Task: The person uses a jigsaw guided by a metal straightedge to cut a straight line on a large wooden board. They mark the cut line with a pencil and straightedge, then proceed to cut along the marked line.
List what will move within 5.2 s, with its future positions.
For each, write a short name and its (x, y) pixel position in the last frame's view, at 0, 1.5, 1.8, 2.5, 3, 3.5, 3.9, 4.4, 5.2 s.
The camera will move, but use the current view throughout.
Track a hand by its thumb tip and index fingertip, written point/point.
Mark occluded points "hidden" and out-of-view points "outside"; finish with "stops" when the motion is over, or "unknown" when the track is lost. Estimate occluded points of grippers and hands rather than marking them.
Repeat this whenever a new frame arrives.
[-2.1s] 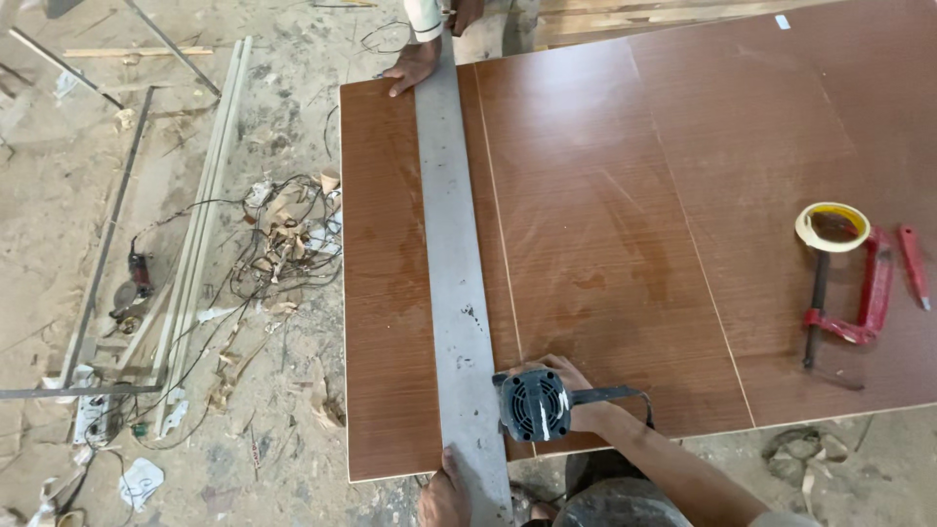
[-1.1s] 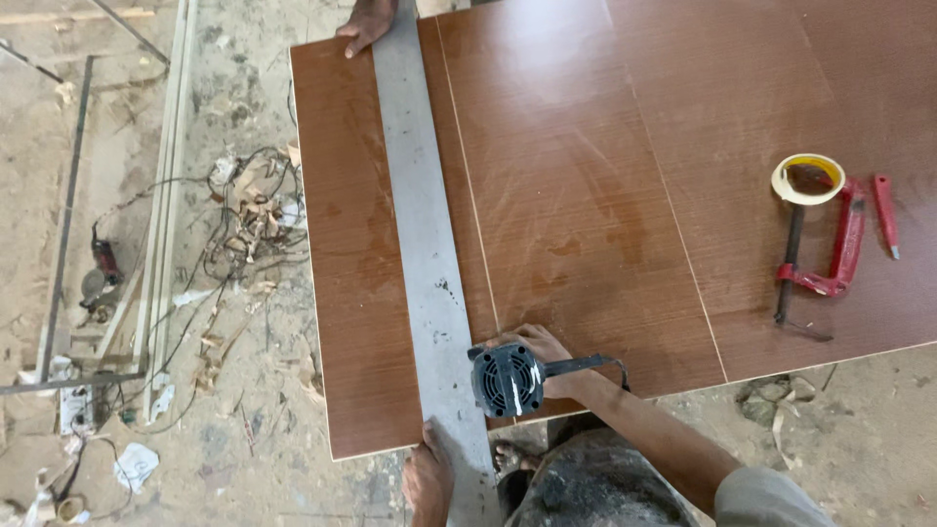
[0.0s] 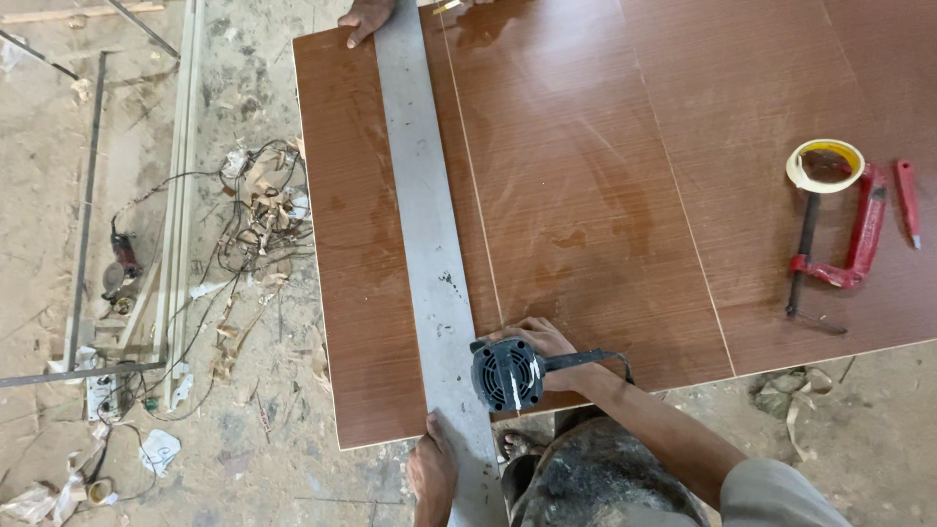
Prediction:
dark blue corded trim router: (507, 375) (630, 410) (673, 467) (649, 424) (634, 381) (628, 360) (652, 326) (649, 230) (621, 218)
long metal straightedge: (433, 246) (433, 223) (432, 234) stops
left hand: (432, 417)/(438, 445) (437, 389)/(427, 396) outside/(597, 459) (641, 459)/(591, 402) (627, 409)/(573, 353) (627, 397)/(566, 339) (630, 390)/(582, 325) (660, 252)/(599, 198) (649, 251)/(592, 230)
right hand: (508, 383)/(492, 341) (578, 416)/(566, 375) (641, 488)/(626, 445) (609, 432)/(601, 402) (609, 395)/(613, 369) (608, 386)/(605, 363) (614, 389)/(606, 356) (629, 370)/(603, 365) (635, 334)/(596, 336)

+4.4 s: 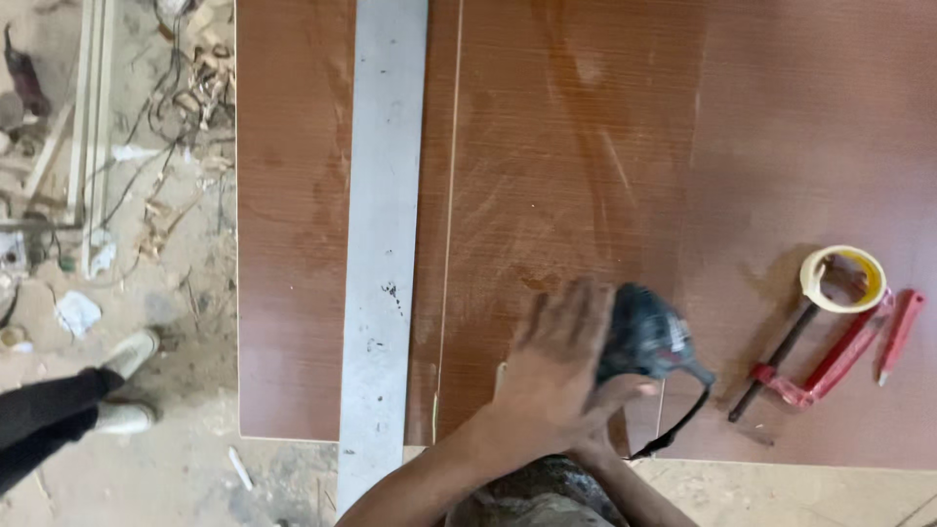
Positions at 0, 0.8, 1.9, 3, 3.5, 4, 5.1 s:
dark blue corded trim router: (632, 340) (609, 321) (623, 236) (587, 165) stops
left hand: (634, 388)/(590, 289) (623, 364)/(570, 304) (346, 301)/(329, 268) (449, 500)/(445, 480) (449, 458)/(450, 440) (483, 500)/(480, 480) outside
right hand: (564, 401)/(541, 385) (581, 377)/(542, 365) (601, 287)/(600, 276) (588, 364)/(607, 347) (584, 352)/(602, 336) (579, 349)/(599, 331) (592, 354)/(608, 339)

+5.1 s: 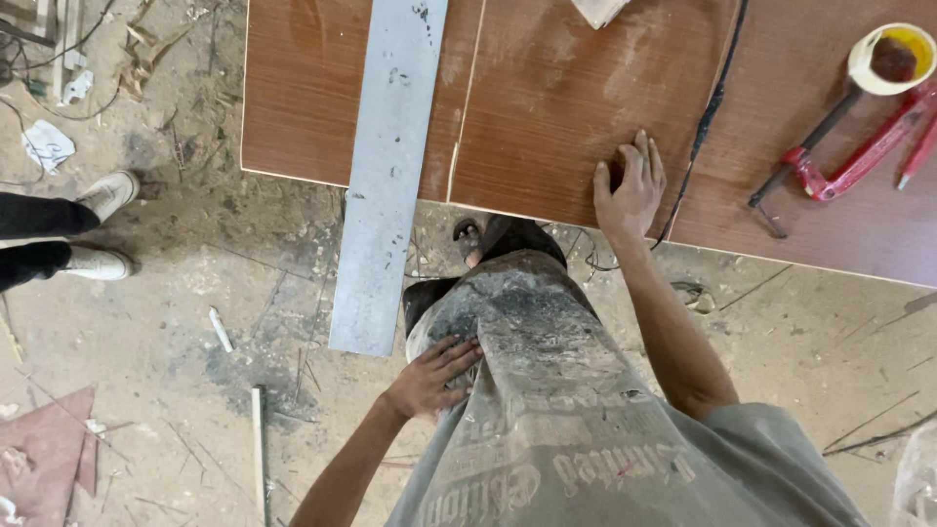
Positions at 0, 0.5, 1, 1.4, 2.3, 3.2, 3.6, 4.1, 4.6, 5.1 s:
left hand: (469, 389)/(471, 385) (469, 383)/(474, 383) (466, 384)/(471, 380) (459, 347)/(472, 324) (473, 327)/(482, 324) (469, 334)/(476, 327) (459, 349)/(469, 324) (455, 370)/(466, 340) (448, 390)/(459, 367) (446, 399)/(460, 369)

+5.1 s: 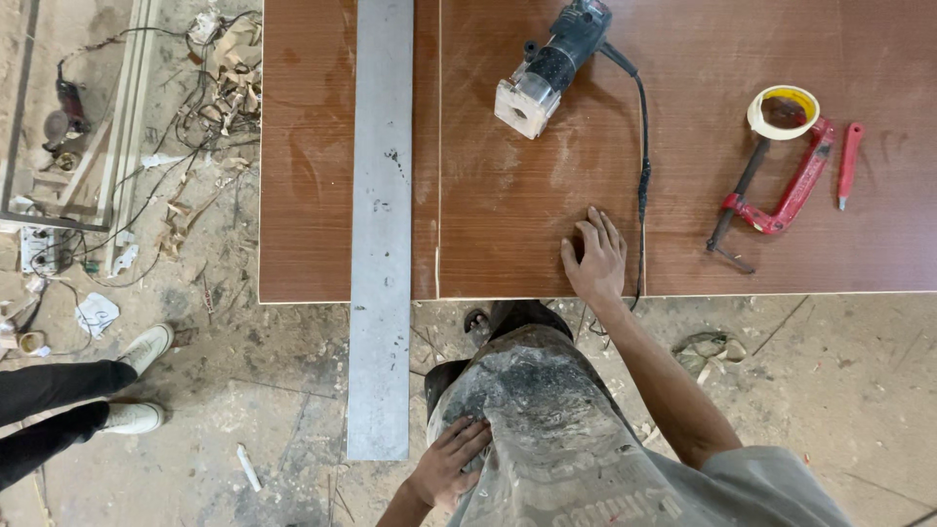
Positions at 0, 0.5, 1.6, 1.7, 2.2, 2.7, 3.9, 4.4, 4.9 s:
long metal straightedge: (382, 143) (382, 143) (382, 143) (382, 143) (382, 143) (367, 214) (344, 110) (341, 99) (338, 102)
left hand: (474, 496)/(482, 460) (469, 498)/(479, 461) (482, 505)/(487, 459) (480, 504)/(494, 458) (343, 343)/(323, 326) (361, 306)/(359, 308) (362, 323)/(361, 327) (359, 314)/(361, 322) (361, 312)/(360, 315)

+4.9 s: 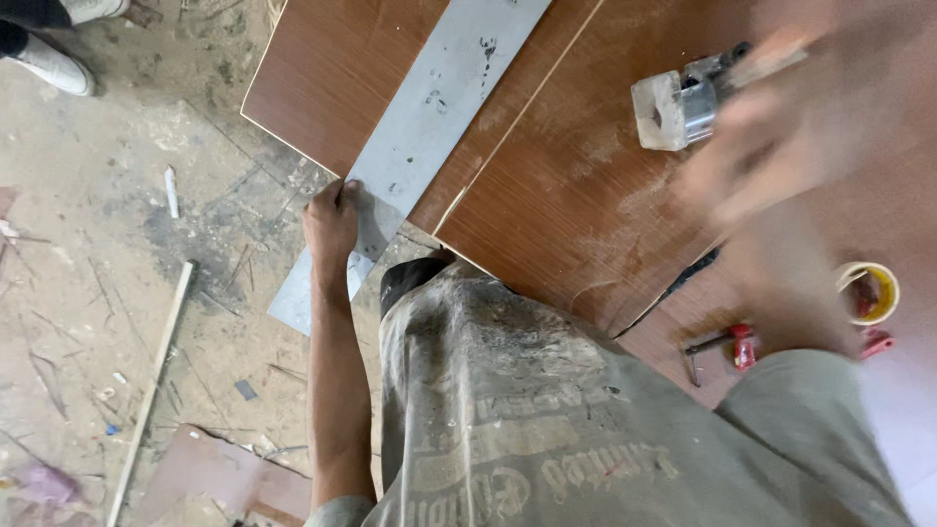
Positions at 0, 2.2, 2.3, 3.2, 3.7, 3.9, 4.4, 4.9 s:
long metal straightedge: (466, 62) (429, 106) (483, 12) (414, 146) (466, 65) (504, 11) (518, 15) (501, 29)
thin gold trim strip: (773, 64) (551, 192) (575, 199) (575, 199) (575, 199) (604, 180) (675, 114) (655, 152)
left hand: (351, 184)/(348, 183) (361, 176)/(354, 172) (365, 176)/(358, 176) (394, 159)/(381, 157) (395, 164)/(383, 152) (396, 161)/(384, 159) (394, 158)/(382, 155) (390, 161)/(379, 165)
right hand: (711, 66)/(743, 7) (539, 220)/(542, 203) (490, 233)/(488, 215) (480, 209)/(469, 198) (521, 175)/(522, 158) (602, 176)/(631, 170) (650, 112)/(684, 106) (558, 216)/(589, 193)

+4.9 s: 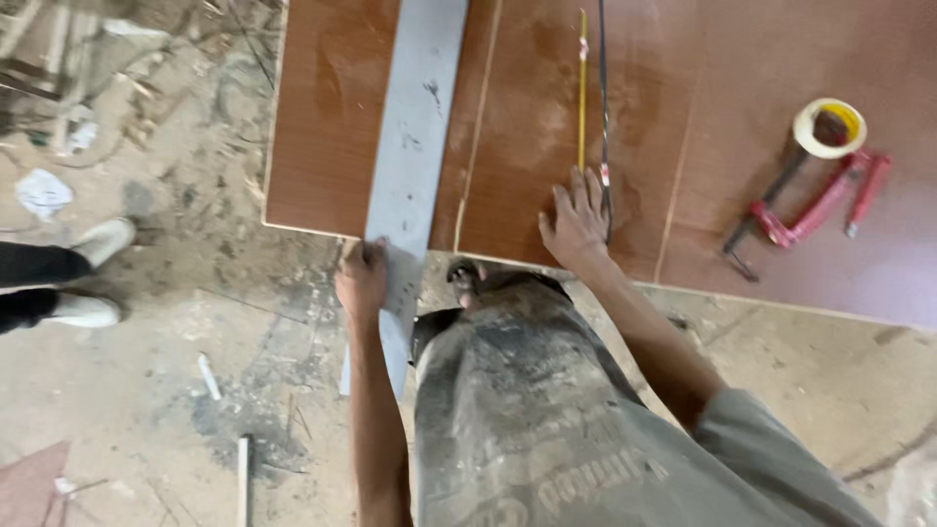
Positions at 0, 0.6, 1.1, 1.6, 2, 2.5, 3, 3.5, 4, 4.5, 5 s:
long metal straightedge: (420, 91) (418, 114) (407, 234) (412, 168) (422, 89) (422, 68) (435, 120) (496, 87) (503, 124) (684, 110) (881, 148)
thin gold trim strip: (583, 94) (583, 94) (583, 94) (583, 94) (583, 94) (583, 94) (666, 91) (731, 88) (769, 149) stops
left hand: (380, 243)/(372, 252) (385, 254)/(365, 239) (393, 328)/(358, 297) (391, 317)/(359, 281) (386, 311)/(353, 278) (422, 234)/(417, 207) (303, 326)/(289, 332) (357, 267)/(335, 250) (366, 287)/(346, 307) (477, 278)/(479, 291) (674, 334)/(673, 317)
right hand: (540, 220)/(556, 189) (515, 309)/(517, 293) (624, 486)/(636, 480) (577, 247)/(620, 220) (571, 237)/(602, 214) (487, 196)/(480, 175) (606, 132)/(623, 107) (705, 147)/(718, 132) (440, 69)/outside (592, 303)/(591, 297) (728, 322)/(724, 311)

